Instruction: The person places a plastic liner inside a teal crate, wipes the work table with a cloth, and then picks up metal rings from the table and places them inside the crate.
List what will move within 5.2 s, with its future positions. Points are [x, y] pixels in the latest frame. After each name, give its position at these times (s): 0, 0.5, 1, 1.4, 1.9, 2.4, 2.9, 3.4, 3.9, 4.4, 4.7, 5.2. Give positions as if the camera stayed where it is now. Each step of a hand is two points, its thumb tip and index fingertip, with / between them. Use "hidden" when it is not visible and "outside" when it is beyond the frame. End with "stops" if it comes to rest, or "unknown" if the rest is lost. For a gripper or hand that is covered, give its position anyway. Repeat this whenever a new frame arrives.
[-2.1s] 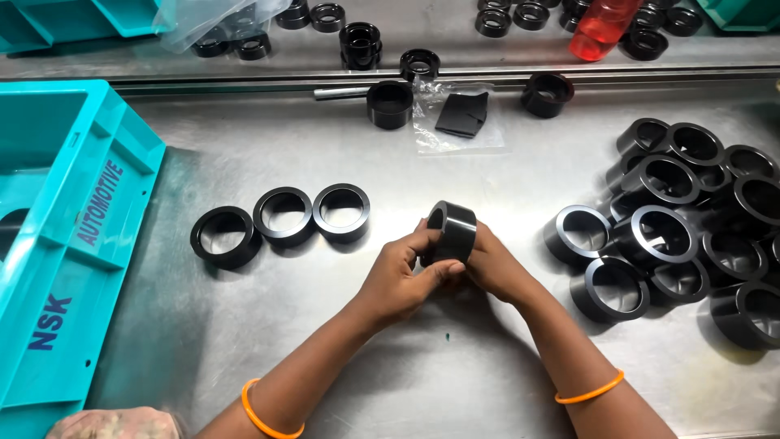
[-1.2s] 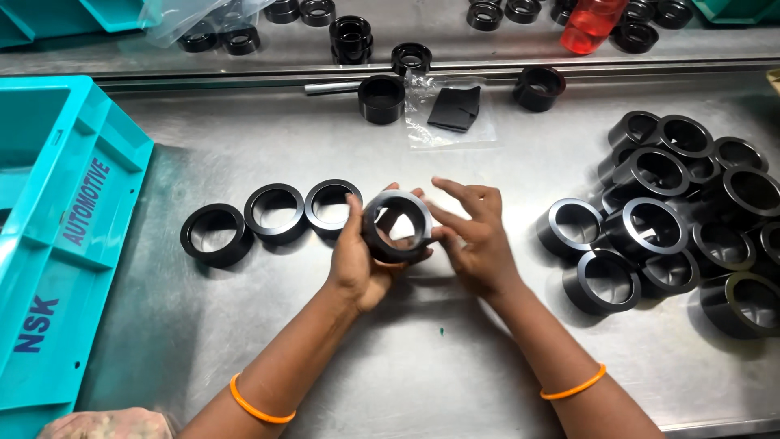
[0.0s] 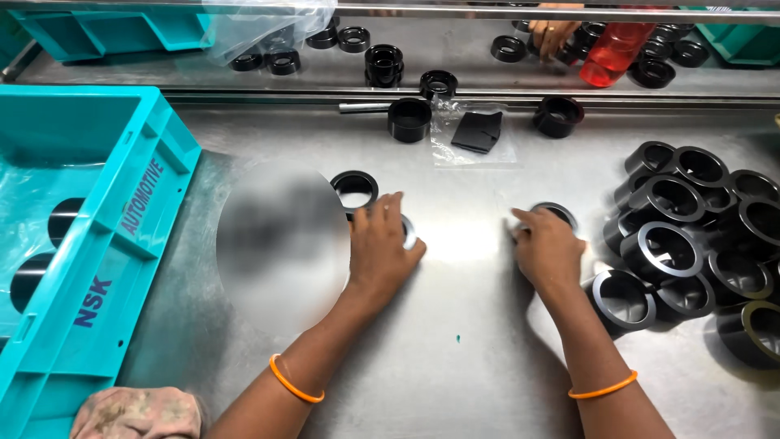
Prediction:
black metal ring: [353, 193] [359, 173] stops
black metal ring: [388, 232] [368, 227] stops
black metal ring: [551, 224] [470, 242] [472, 237] [472, 237] [434, 234] [433, 246] [405, 193] [369, 210] stops
black metal ring: hidden hidden hidden hidden hidden hidden [600, 228] [485, 232] [478, 236] [483, 244] [480, 248] [431, 242]
left hand: [417, 245]/[396, 194] [472, 262]/[478, 263] [484, 277]/[484, 255] [476, 273]/[479, 253] [385, 209]/[434, 207] [412, 217]/[420, 196] [421, 201]/[403, 167] [425, 213]/[423, 211] [477, 265]/[482, 252] [478, 263]/[489, 255] [478, 259]/[487, 255] [387, 210]/[443, 216]
right hand: [517, 233]/[515, 212] [473, 244]/[461, 218] [464, 252]/[454, 244] [470, 240]/[460, 220] [435, 265]/[445, 207] [429, 290]/[413, 250] [522, 216]/[549, 188] [493, 229]/[482, 196] [470, 255]/[461, 229] [470, 245]/[477, 212] [473, 246]/[475, 212] [447, 279]/[437, 236]

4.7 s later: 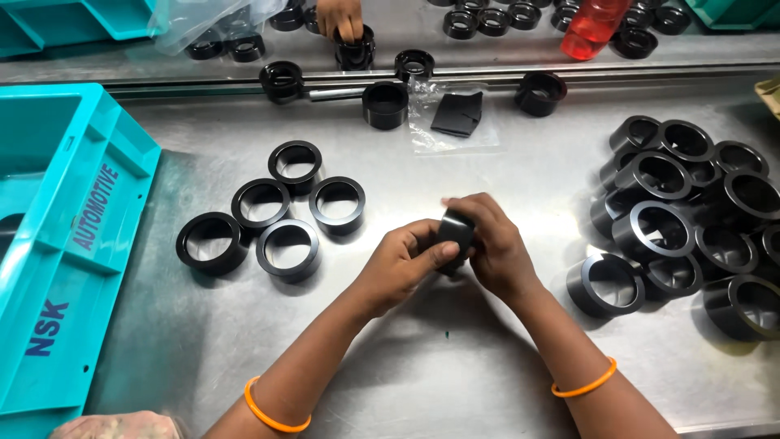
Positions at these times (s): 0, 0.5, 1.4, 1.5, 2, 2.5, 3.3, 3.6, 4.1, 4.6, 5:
black metal ring: [263, 207] [263, 207] [263, 207] [263, 207] [225, 228] [196, 213] stops
black metal ring: [295, 166] [295, 166] [295, 166] [295, 166] [271, 189] [241, 176] stops
black metal ring: [288, 250] [288, 250] [288, 250] [288, 250] [262, 284] [232, 291] stops
black metal ring: [338, 205] [338, 205] [338, 205] [338, 205] [279, 228] [250, 228] stops
black metal ring: [456, 237] [405, 233] [382, 165] [374, 164] [327, 185] [293, 191] stops
black metal ring: [654, 232] [654, 232] [630, 218] [633, 218] [641, 220] [468, 242] [449, 228] [445, 232] [398, 228] [398, 241] [336, 242]
left hand: [455, 248]/[465, 242] [359, 202]/[419, 204] [406, 170]/[391, 129] [395, 163]/[377, 138] [349, 183]/[325, 162] [437, 218]/[447, 221] [462, 266]/[464, 249] [459, 262]/[460, 245] [362, 201]/[415, 208] [385, 208]/[393, 188] [373, 251]/[370, 230]
right hand: [451, 233]/[451, 198] [425, 270]/[412, 226] [605, 197]/[620, 201] [593, 203]/[615, 199] [595, 222]/[598, 195] [479, 230]/[462, 197] [449, 231]/[441, 203] [446, 242]/[438, 206] [412, 262]/[413, 208] [421, 293]/[390, 260] [524, 214]/[535, 199]

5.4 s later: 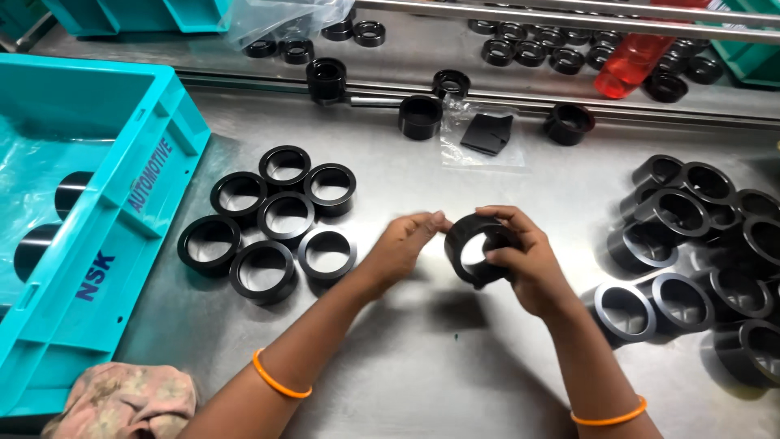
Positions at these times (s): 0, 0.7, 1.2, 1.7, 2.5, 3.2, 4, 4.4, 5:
black metal ring: [479, 249] [479, 245] [472, 241] [428, 236] [384, 223] [366, 219] [365, 233] stops
black metal ring: [674, 216] [674, 216] [674, 216] [674, 216] [674, 216] [601, 205] [491, 253] [491, 256] [452, 242]
left hand: [441, 223]/[443, 229] [484, 282]/[491, 256] [474, 267]/[477, 258] [382, 208]/[441, 215] [408, 234]/[397, 187] [390, 223]/[374, 203] [491, 285]/[495, 269] [496, 298]/[498, 272] [417, 230]/[448, 237]
right hand: [495, 247]/[480, 212] [465, 255]/[452, 235] [471, 246]/[466, 216] [447, 281]/[433, 248] [543, 228]/[585, 202] [582, 220]/[582, 187] [484, 259]/[480, 229] [478, 259]/[473, 239] [464, 257]/[464, 226]

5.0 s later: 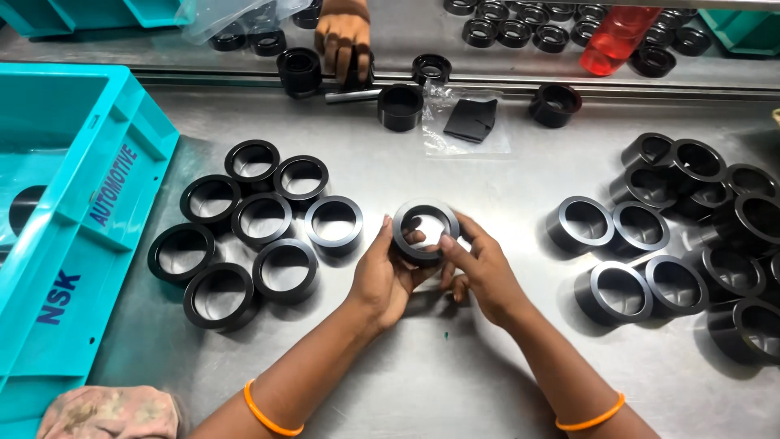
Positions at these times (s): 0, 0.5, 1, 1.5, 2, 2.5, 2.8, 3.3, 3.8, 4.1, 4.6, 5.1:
black metal ring: [211, 202] [211, 202] [211, 202] [211, 202] [201, 209] [200, 190] stops
black metal ring: [221, 296] [221, 296] [221, 296] [221, 296] [205, 340] [197, 309] stops
black metal ring: [262, 219] [262, 219] [262, 219] [262, 219] [243, 237] [241, 219] stops
black metal ring: [285, 270] [285, 270] [285, 270] [285, 270] [273, 308] [265, 288] stops
black metal ring: [334, 224] [334, 224] [334, 224] [334, 224] [295, 245] [297, 232] stops
black metal ring: [425, 232] [390, 242] [429, 245] [382, 193] [349, 210] stops
black metal ring: [579, 226] [579, 226] [579, 226] [602, 226] [509, 215] [442, 266] [459, 251] [460, 254] [459, 252] [430, 239] [415, 260] [390, 252]
left hand: [390, 220]/[424, 225] [351, 207]/[397, 199] [430, 209]/[440, 188] [405, 197]/[391, 178] [387, 217]/[376, 192] [447, 257]/[434, 240] [470, 285]/[475, 270] [467, 289]/[475, 269] [454, 268]/[461, 264] [382, 221]/[429, 229] [386, 215]/[428, 208] [417, 271]/[407, 197]
right hand: [439, 247]/[442, 213] [422, 289]/[410, 254] [544, 243]/[459, 230] [540, 229]/[567, 198] [504, 231]/[495, 208] [466, 261]/[442, 228] [467, 250]/[457, 230] [456, 263]/[445, 249] [452, 263]/[452, 225] [438, 257]/[444, 219] [422, 296]/[402, 245] [438, 258]/[437, 258]

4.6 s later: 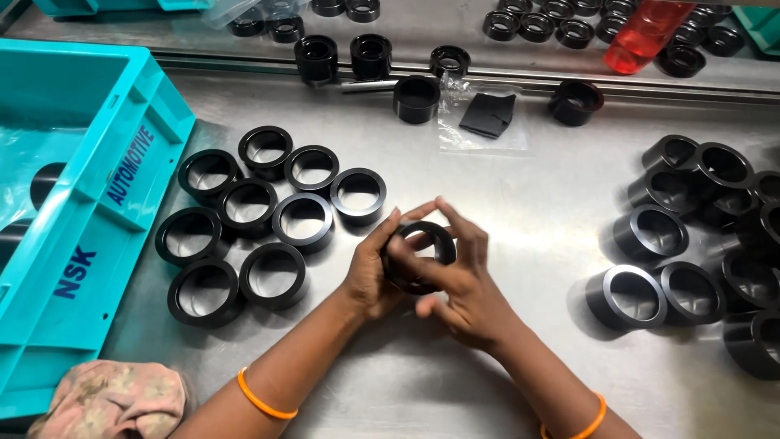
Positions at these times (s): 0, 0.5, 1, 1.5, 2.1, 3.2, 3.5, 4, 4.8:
black metal ring: [419, 256] [390, 249] [327, 265] [318, 278] stops
black metal ring: hidden hidden [583, 255] [579, 227] [460, 247] [444, 240] [411, 241] [406, 259] [384, 237]
left hand: [391, 210]/[435, 204] [422, 268]/[413, 193] [373, 260]/[373, 259] [394, 244]/[401, 232] [472, 278]/[473, 262] [416, 231]/[440, 233] [364, 211]/[425, 214] [397, 227]/[390, 186] [413, 244]/[396, 211]
right hand: [426, 294]/[407, 241] [443, 256]/[443, 255] [478, 235]/[481, 219] [541, 225]/[548, 202] [461, 250]/[450, 227] [452, 248]/[446, 230] [427, 275]/[427, 222] [435, 318]/[400, 287] [529, 230]/[562, 200]

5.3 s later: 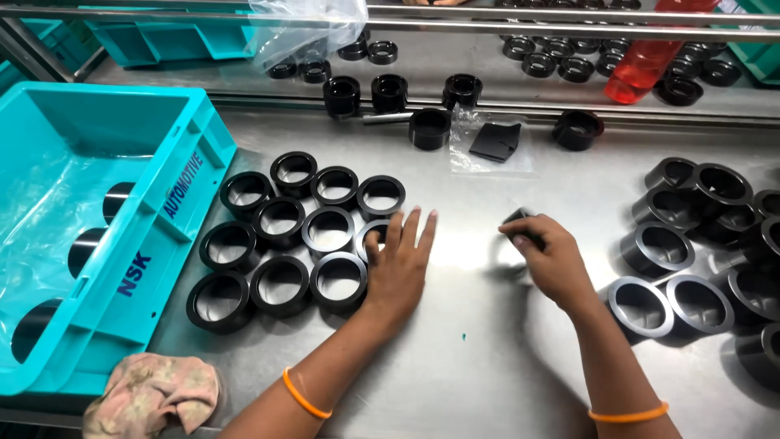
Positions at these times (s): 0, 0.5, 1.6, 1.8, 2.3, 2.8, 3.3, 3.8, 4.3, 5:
black metal ring: [522, 229] [469, 251] [450, 242] [432, 240] [426, 262] [426, 309] [371, 307] [343, 336] stops
black metal ring: hidden hidden hidden hidden hidden hidden [596, 248] [604, 253] [490, 250] [489, 235]
left hand: [415, 256]/[424, 224] [475, 286]/[484, 270] [431, 243]/[448, 251] [389, 224]/[435, 233] [397, 229]/[435, 219] [445, 336]/[466, 281] [413, 313]/[416, 319] [411, 291]/[418, 281] [470, 217]/[480, 235] [495, 268]/[498, 247]
right hand: [519, 245]/[508, 230] [481, 259]/[465, 237] [463, 257]/[456, 229] [438, 273]/[449, 218] [441, 297]/[419, 253] [483, 250]/[487, 249] [520, 243]/[533, 224] [553, 246]/[580, 224] [510, 250]/[496, 213] [486, 245]/[477, 228]

